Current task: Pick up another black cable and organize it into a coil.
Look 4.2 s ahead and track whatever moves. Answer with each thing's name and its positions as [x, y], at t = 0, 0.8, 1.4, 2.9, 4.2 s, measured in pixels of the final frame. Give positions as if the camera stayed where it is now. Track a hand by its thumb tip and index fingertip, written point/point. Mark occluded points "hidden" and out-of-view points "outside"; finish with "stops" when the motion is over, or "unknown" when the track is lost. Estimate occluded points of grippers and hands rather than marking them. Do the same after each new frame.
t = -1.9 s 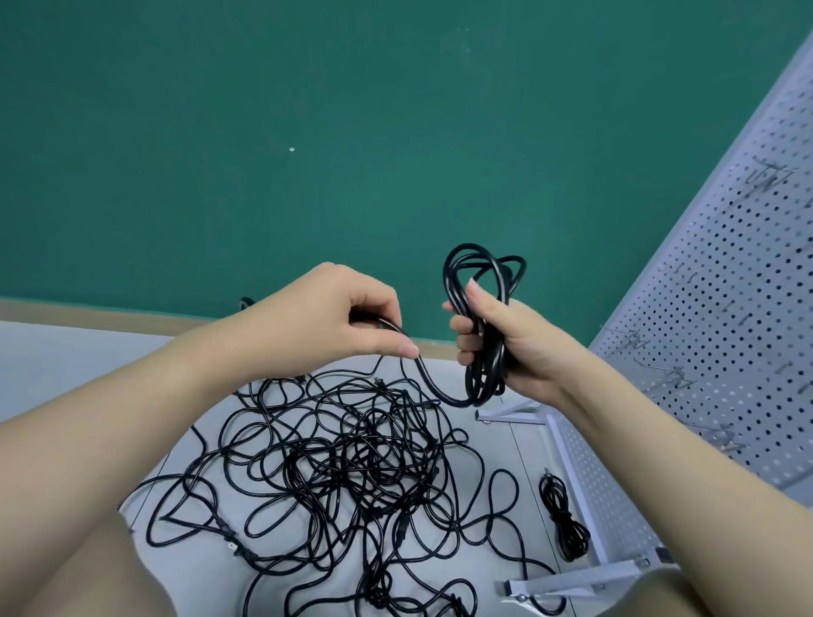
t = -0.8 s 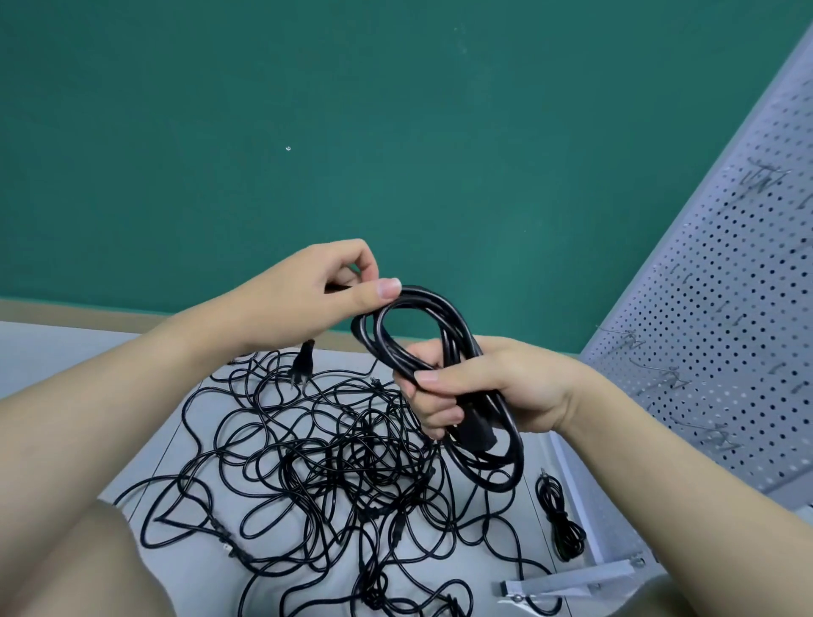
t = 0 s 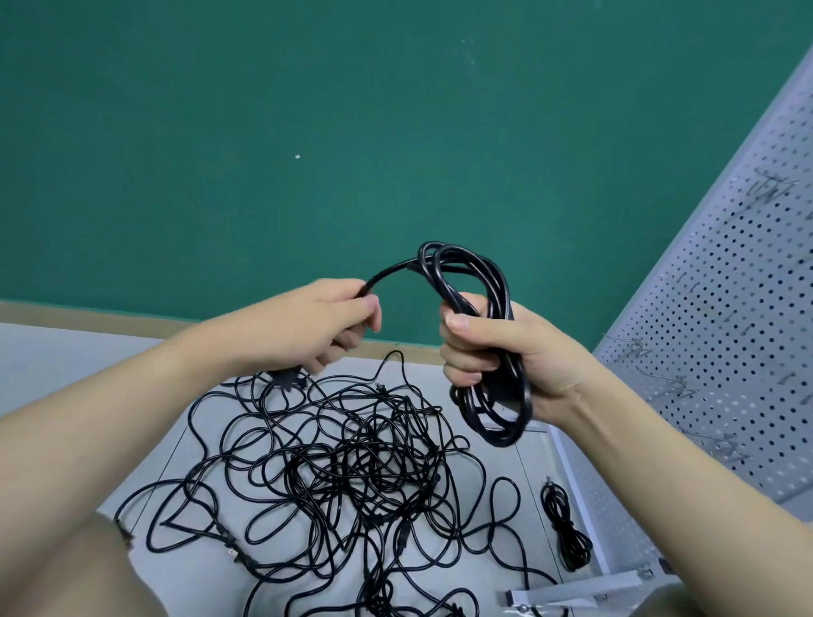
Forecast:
black power cable: [495, 324] [474, 326] [485, 322] [469, 332] [443, 334]
left hand: [375, 296]/[370, 328] [442, 399]/[408, 421] [397, 357]/[397, 374] [416, 357]/[387, 384] [421, 352]/[404, 387]
right hand: [446, 328]/[470, 329] [421, 340]/[410, 337] [430, 335]/[423, 336] [434, 365]/[450, 365] [431, 355]/[435, 347]

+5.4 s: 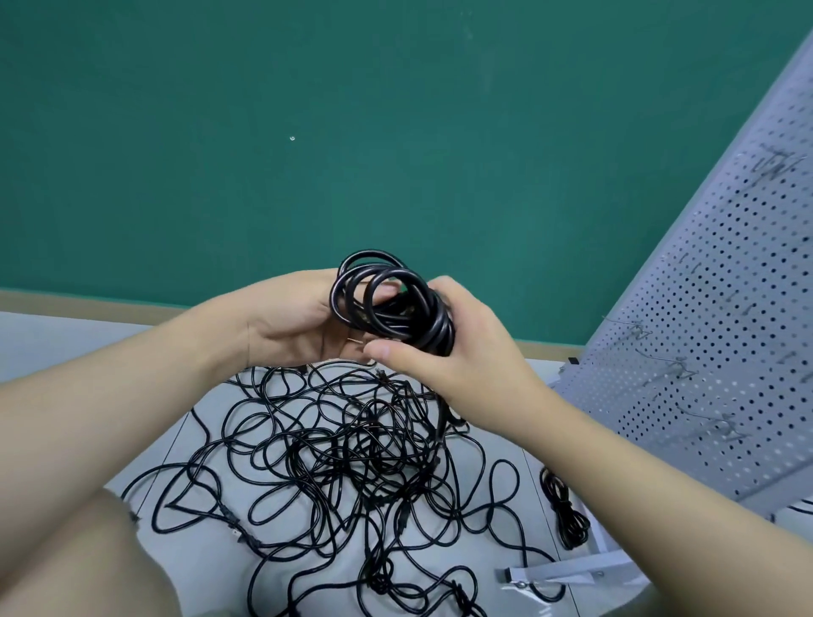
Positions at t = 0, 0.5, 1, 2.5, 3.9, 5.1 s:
black power cable: [413, 312] [440, 301] [428, 297] [423, 294] [435, 313] [504, 319]
left hand: [410, 300]/[420, 311] [420, 257]/[430, 300] [404, 266]/[409, 285] [387, 268]/[405, 258] [433, 281]/[409, 285] [477, 297]/[462, 271]
right hand: [366, 348]/[397, 322] [396, 317]/[416, 288] [414, 290]/[411, 295] [407, 278]/[398, 283] [433, 276]/[416, 303] [481, 341]/[471, 315]

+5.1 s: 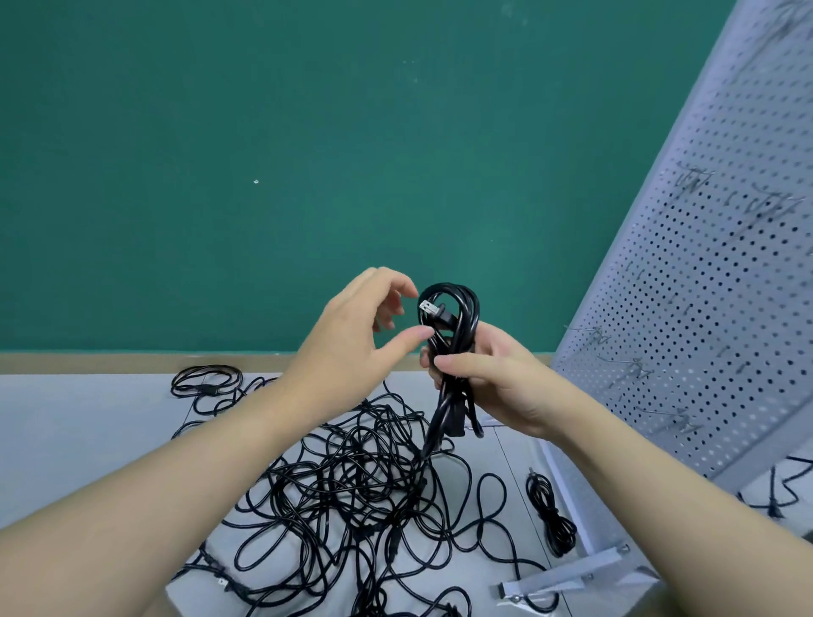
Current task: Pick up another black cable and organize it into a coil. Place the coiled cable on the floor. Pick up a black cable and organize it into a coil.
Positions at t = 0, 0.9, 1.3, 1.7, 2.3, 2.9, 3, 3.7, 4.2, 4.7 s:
black power cable: [453, 346] [536, 429] [531, 483] [533, 505] [524, 517] stops
black power cable: [419, 608] [419, 608] [419, 608] [419, 608] [419, 608] [419, 608] outside [415, 507] [394, 412] [418, 362]
left hand: [429, 327]/[413, 304] [527, 418]/[536, 425] [526, 480]/[528, 488] [527, 504]/[530, 505] [511, 517]/[518, 523] [452, 586]/[433, 590] [446, 616]/[428, 614] [407, 475]/[396, 501] [369, 393]/[356, 424] [374, 355]/[342, 387]
right hand: [437, 367]/[428, 342] [535, 417]/[539, 403] [531, 476]/[532, 468] [532, 499]/[536, 491] [532, 506]/[534, 501] [450, 566]/[458, 560] [446, 615]/[456, 607] [436, 515]/[423, 518] [408, 399]/[399, 407] [424, 316]/[430, 318]

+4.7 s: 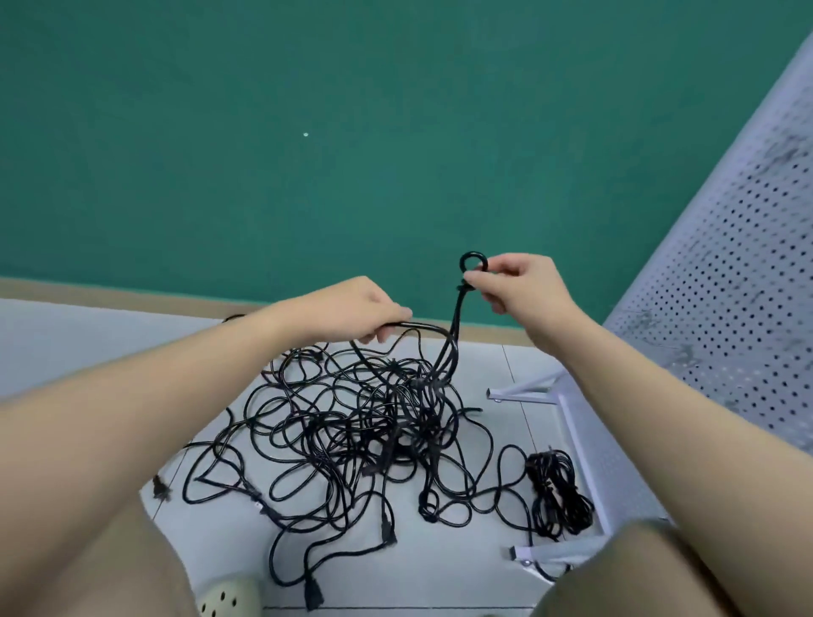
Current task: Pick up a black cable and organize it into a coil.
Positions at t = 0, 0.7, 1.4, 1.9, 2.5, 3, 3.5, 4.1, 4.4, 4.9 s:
black power cable: [455, 324] [462, 251] [420, 217] [420, 270] [445, 276] [452, 285] [431, 295] [438, 276] [436, 265] [432, 280]
left hand: [412, 312]/[379, 338] [480, 253]/[468, 303] [417, 193]/[423, 172] [408, 245]/[417, 256] [438, 250]/[441, 260] [458, 221]/[443, 255] [440, 240]/[423, 250] [395, 221]/[400, 247] [384, 212]/[391, 228] [395, 297]/[375, 280]
right hand: [465, 277]/[472, 281] [506, 235]/[496, 240] [458, 218]/[482, 271] [405, 241]/[394, 276] [447, 214]/[436, 272] [426, 250]/[462, 275] [426, 262]/[444, 274] [456, 235]/[458, 239] [467, 234]/[471, 224] [495, 229]/[488, 219]

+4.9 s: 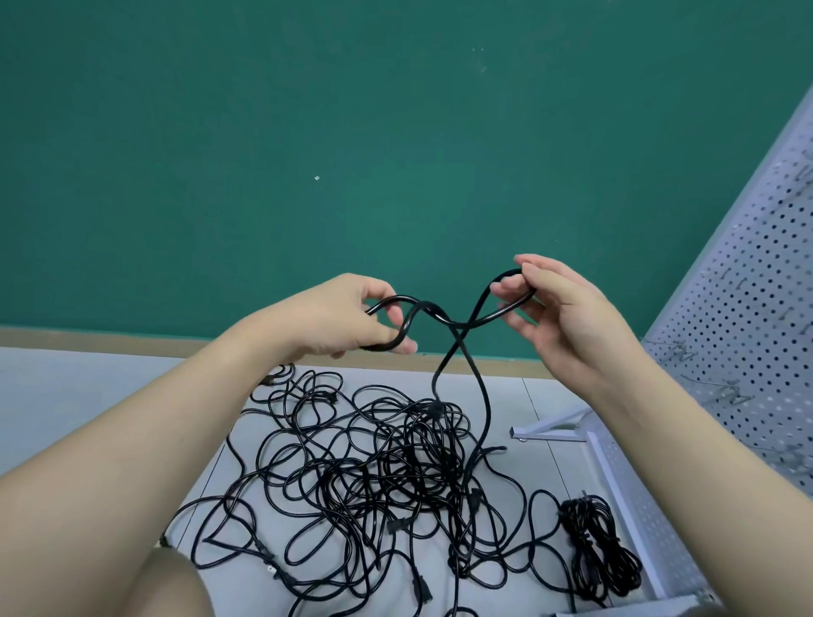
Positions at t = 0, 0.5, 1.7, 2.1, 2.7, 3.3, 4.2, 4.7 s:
black power cable: [455, 326] [454, 334] [433, 304] [487, 258] [461, 230] [445, 284] [528, 305] [440, 318]
left hand: [418, 348]/[395, 330] [430, 283]/[442, 289] [348, 328]/[330, 294] [448, 345]/[431, 385] [344, 268]/[354, 295] [435, 341]/[441, 371] [360, 342]/[317, 361] [402, 310]/[379, 315]
right hand: [522, 271]/[513, 261] [490, 288]/[480, 251] [500, 313]/[501, 339] [560, 229]/[538, 250] [537, 263]/[530, 267] [424, 307]/[422, 332] [537, 255]/[545, 263] [409, 367]/[438, 343]

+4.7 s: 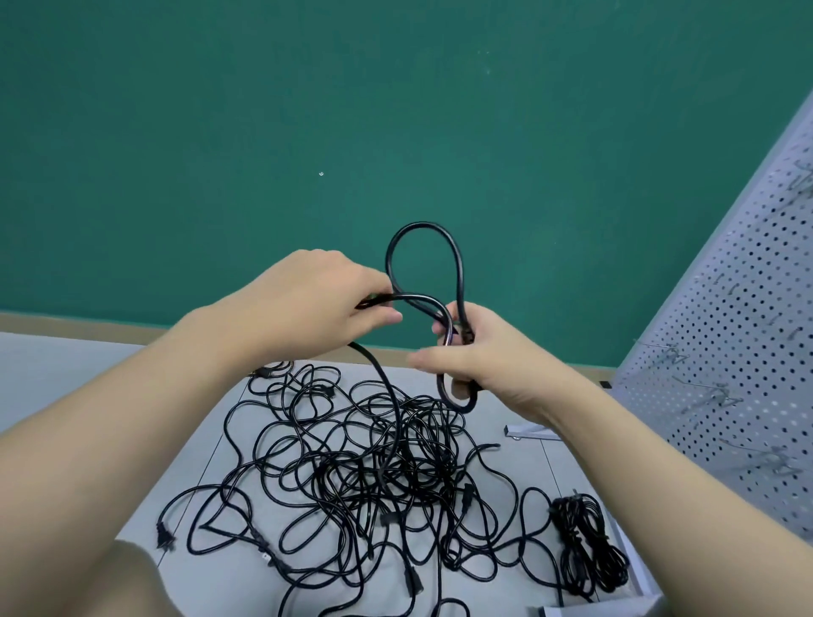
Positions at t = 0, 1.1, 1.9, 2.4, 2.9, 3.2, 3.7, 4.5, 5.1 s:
black power cable: [438, 312] [439, 371] [505, 307] [574, 299] [647, 294] [572, 331] [491, 346] [554, 328] [537, 317]
left hand: [402, 303]/[379, 307] [436, 294]/[383, 316] [449, 331]/[450, 365] [441, 359]/[420, 412] [433, 392]/[384, 412] [444, 361]/[411, 381] [462, 312]/[443, 336] [410, 317]/[365, 344] [412, 232]/[396, 276]
right hand: [408, 357]/[436, 336] [409, 406]/[421, 428] [457, 296]/[472, 340] [556, 261]/[553, 289] [637, 244]/[634, 272] [527, 287]/[525, 309] [436, 357]/[452, 360] [491, 339]/[550, 341] [483, 290]/[473, 333]

